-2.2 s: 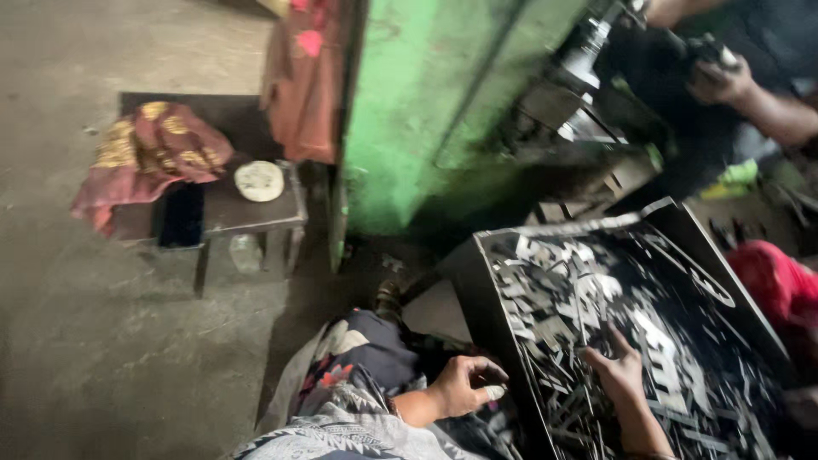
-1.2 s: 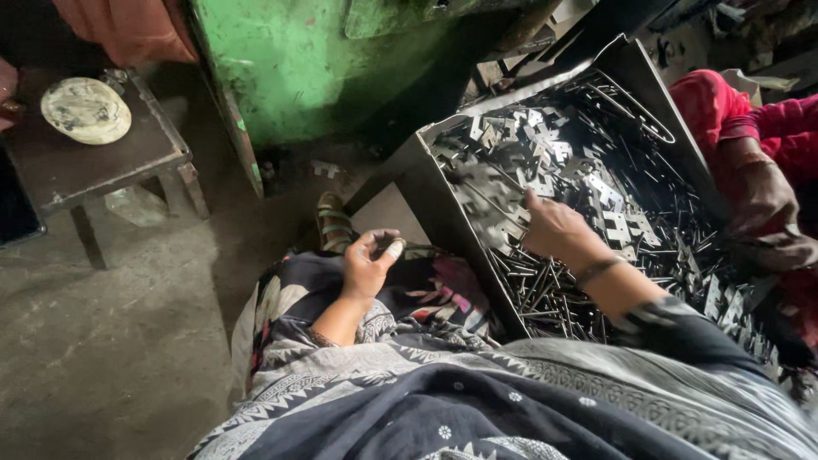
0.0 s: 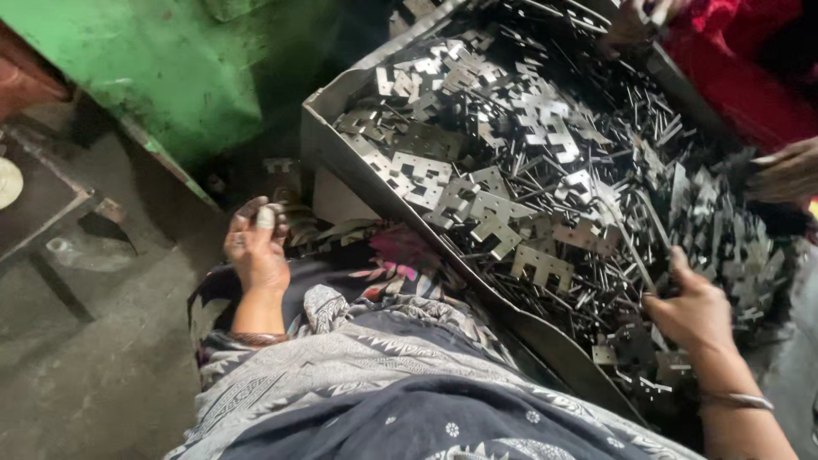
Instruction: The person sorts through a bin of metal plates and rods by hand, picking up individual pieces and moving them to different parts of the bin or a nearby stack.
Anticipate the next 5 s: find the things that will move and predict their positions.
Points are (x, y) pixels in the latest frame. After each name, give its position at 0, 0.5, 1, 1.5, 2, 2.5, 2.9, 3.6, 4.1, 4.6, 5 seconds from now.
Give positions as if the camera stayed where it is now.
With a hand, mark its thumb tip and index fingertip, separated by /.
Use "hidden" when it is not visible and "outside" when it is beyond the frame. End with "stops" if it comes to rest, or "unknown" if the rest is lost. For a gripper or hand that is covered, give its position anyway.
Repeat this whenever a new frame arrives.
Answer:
bent wire hook: (635, 230) (450, 145) (378, 142) (476, 202) (624, 248) (651, 202) (429, 117) (388, 159) (394, 218) (276, 118) (276, 118)
left hand: (266, 213)/(260, 204) (250, 220)/(244, 212) (254, 216)/(252, 207) (250, 209)/(248, 205) (255, 213)/(252, 206) (253, 224)/(248, 215) (242, 222)/(238, 211) (251, 222)/(251, 212) (258, 221)/(261, 213) stops
right hand: (648, 298)/(681, 247) (488, 181)/(494, 139) (418, 194)/(410, 147) (563, 261)/(536, 188) (658, 325)/(673, 265) (639, 260)/(695, 214) (453, 170)/(481, 130) (401, 155)/(390, 140) (383, 166)/(368, 164) (355, 63)/(367, 39) (446, 173)/(425, 130)

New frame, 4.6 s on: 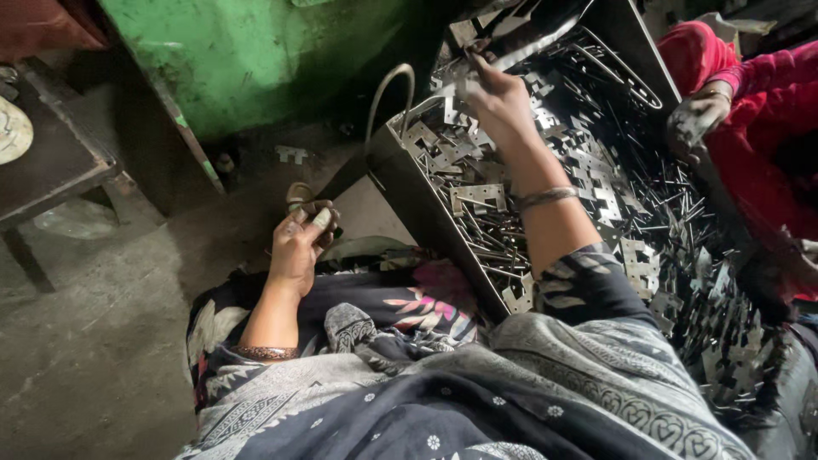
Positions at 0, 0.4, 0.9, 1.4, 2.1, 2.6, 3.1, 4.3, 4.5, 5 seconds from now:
notched metal hinge plate: hidden hidden hidden (480, 195) (649, 236) (590, 296) (554, 267) (602, 314) (600, 329) (600, 309)
notched metal hinge plate: hidden hidden hidden hidden hidden hidden (658, 373) (709, 372) (699, 376) (618, 333)
left hand: (327, 216)/(329, 207) (329, 216)/(331, 207) (327, 221)/(328, 211) (322, 220)/(324, 212) (313, 213)/(312, 207) (402, 217)/(405, 201) (530, 283)/(524, 247) (611, 311)/(603, 303) (596, 317)/(598, 314) (609, 293)/(626, 307)
right hand: (460, 92)/(468, 71) (492, 203)/(478, 159) (502, 200)/(488, 180) (511, 203)/(508, 184) (653, 266)/(659, 247) (574, 363)/(574, 324) (654, 389)/(676, 364) (698, 389)/(715, 365) (691, 391)/(705, 368) (624, 365)/(655, 335)

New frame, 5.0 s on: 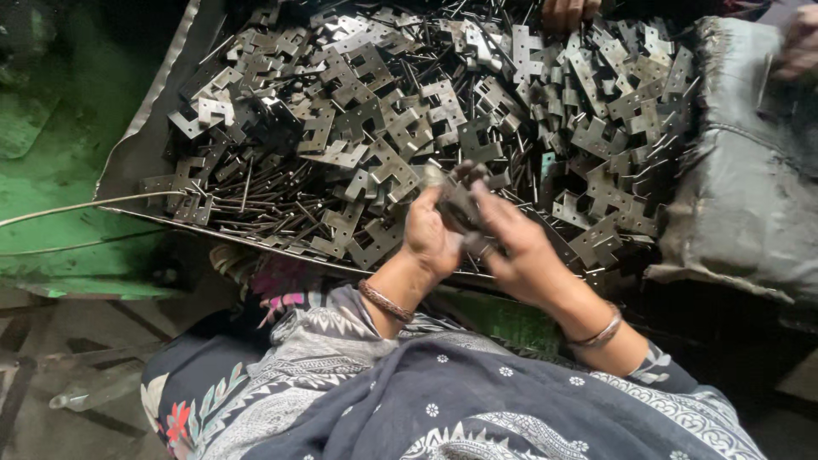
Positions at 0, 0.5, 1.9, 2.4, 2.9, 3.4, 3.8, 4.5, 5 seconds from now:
notched metal hinge plate: (441, 192) outside hidden hidden hidden hidden hidden hidden hidden
notched metal hinge plate: (463, 207) outside hidden hidden hidden hidden hidden hidden hidden
notched metal hinge plate: hidden hidden (454, 183) (762, 129) (751, 190) (751, 190) (751, 190) hidden hidden
notched metal hinge plate: hidden hidden (543, 177) (767, 135) (759, 192) (759, 192) (759, 192) hidden hidden
notched metal hinge plate: hidden hidden hidden hidden (469, 146) (460, 235) (373, 180) (588, 161) (774, 83)
notched metal hinge plate: hidden hidden hidden hidden hidden (572, 192) (586, 189) (593, 169) (780, 86)
left hand: (436, 170)/(466, 167) (465, 194)/(446, 171) (456, 155)/(472, 146) (507, 184)/(493, 149) (472, 154)/(468, 141) (448, 238)/(446, 227) (402, 184)/(407, 172) (448, 212)/(443, 175) (401, 185)/(411, 168)
right hand: (494, 229)/(491, 182) (804, 182)/outside (547, 212)/(551, 167) (768, 178)/(781, 145) (586, 224)/(572, 181) (576, 211)/(568, 181) (606, 186)/(607, 158) (621, 195)/(625, 178) (612, 204)/(617, 180)

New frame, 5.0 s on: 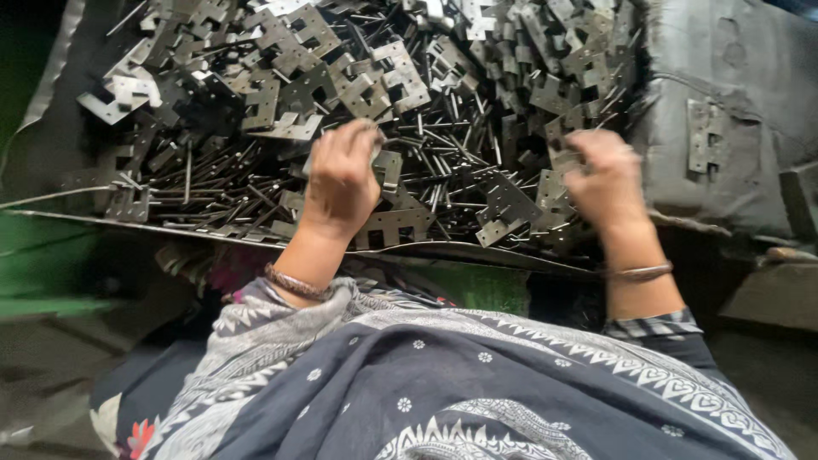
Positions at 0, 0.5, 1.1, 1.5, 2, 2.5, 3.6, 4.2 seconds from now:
notched metal hinge plate: (381, 170) (406, 134) (358, 140) (420, 199) (748, 110) (704, 34) stops
notched metal hinge plate: (562, 147) (543, 164) (519, 145) (424, 217) (753, 114) (711, 36) stops
notched metal hinge plate: hidden hidden hidden hidden (355, 91) (326, 118) (437, 192) (744, 104)
notched metal hinge plate: hidden hidden hidden hidden hidden (552, 190) (444, 208) (750, 109)
left hand: (361, 161)/(370, 142) (398, 136)/(403, 119) (361, 113)/(369, 104) (425, 163)/(448, 162) (366, 135)/(366, 114) (369, 118)/(355, 105) (437, 158)/(461, 162) (350, 158)/(324, 136)
right hand: (577, 171)/(581, 145) (562, 175)/(565, 150) (534, 166)/(533, 140) (461, 228)/(438, 192) (739, 154)/(769, 110) (540, 197)/(563, 173) (467, 213)/(464, 152) (708, 135)/(727, 101)

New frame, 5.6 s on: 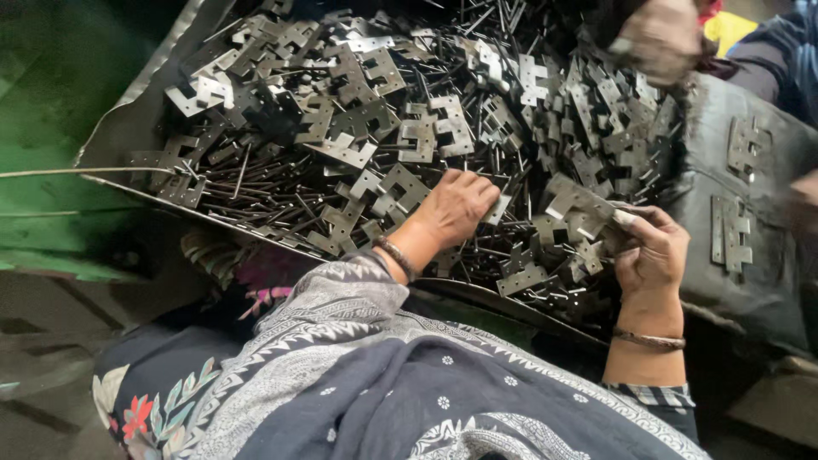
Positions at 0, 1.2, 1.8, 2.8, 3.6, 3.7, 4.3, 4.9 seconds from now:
notched metal hinge plate: (493, 206) (797, 208) (750, 247) (750, 247) (750, 247) (750, 247) hidden hidden
notched metal hinge plate: (582, 207) (801, 213) (756, 249) (756, 249) (756, 249) (756, 249) hidden hidden
notched metal hinge plate: (403, 192) (430, 194) (406, 128) (475, 202) (725, 222) (725, 222) hidden hidden
notched metal hinge plate: hidden hidden (596, 172) (495, 226) (731, 224) (731, 224) hidden hidden
notched metal hinge plate: hidden hidden hidden hidden (446, 165) (419, 148) (485, 218) (419, 146)
notched metal hinge plate: hidden hidden (576, 222) (576, 222) (576, 222) (576, 222) (555, 226) (586, 190)
left hand: (476, 202)/(490, 194) (425, 202)/(400, 167) (416, 154)/(412, 126) (485, 189)/(490, 191) (427, 153)/(431, 143) (386, 127)/(398, 115) (467, 209)/(466, 211) (439, 156)/(445, 146)
right hand: (623, 216)/(626, 208) (774, 234)/(794, 208) (602, 192)/(606, 163) (504, 240)/(501, 192) (623, 232)/(634, 200) (561, 251)/(545, 222) (574, 245)/(566, 208) (604, 217)/(608, 193)

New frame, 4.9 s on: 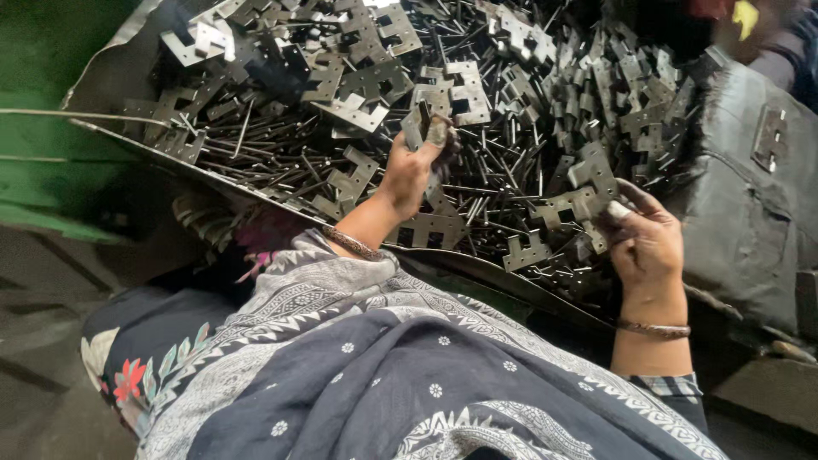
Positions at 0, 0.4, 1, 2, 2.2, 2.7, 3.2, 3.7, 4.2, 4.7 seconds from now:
notched metal hinge plate: (422, 125) (496, 193) (738, 190) hidden hidden hidden hidden hidden hidden hidden
notched metal hinge plate: (594, 179) (506, 195) (743, 194) hidden hidden hidden hidden hidden hidden hidden
notched metal hinge plate: hidden hidden (450, 187) (469, 161) (417, 117) (478, 188) (775, 195) (745, 219) stops
notched metal hinge plate: hidden hidden hidden (608, 206) (642, 199) (493, 209) (780, 198) (751, 221) stops
notched metal hinge plate: hidden hidden hidden hidden hidden hidden (452, 219) (410, 116) (449, 178) (389, 136)
notched metal hinge plate: hidden hidden hidden hidden hidden (602, 218) (602, 218) (591, 207) (632, 199) (576, 181)
left hand: (442, 137)/(449, 126) (520, 196)/(500, 188) (421, 193)/(416, 175) (446, 170)/(443, 168) (424, 124)/(423, 120) (475, 176)/(496, 181) (436, 198)/(432, 175) (388, 97)/(395, 92) (444, 173)/(438, 170) (406, 120)/(418, 117)
right hand: (610, 207)/(616, 183) (520, 226)/(524, 186) (738, 228)/(755, 197) (620, 210)/(621, 195) (632, 200)/(642, 184) (495, 235)/(499, 179) (759, 226)/(793, 194) (584, 210)/(593, 206) (640, 193)/(630, 189) (584, 195)/(593, 163)

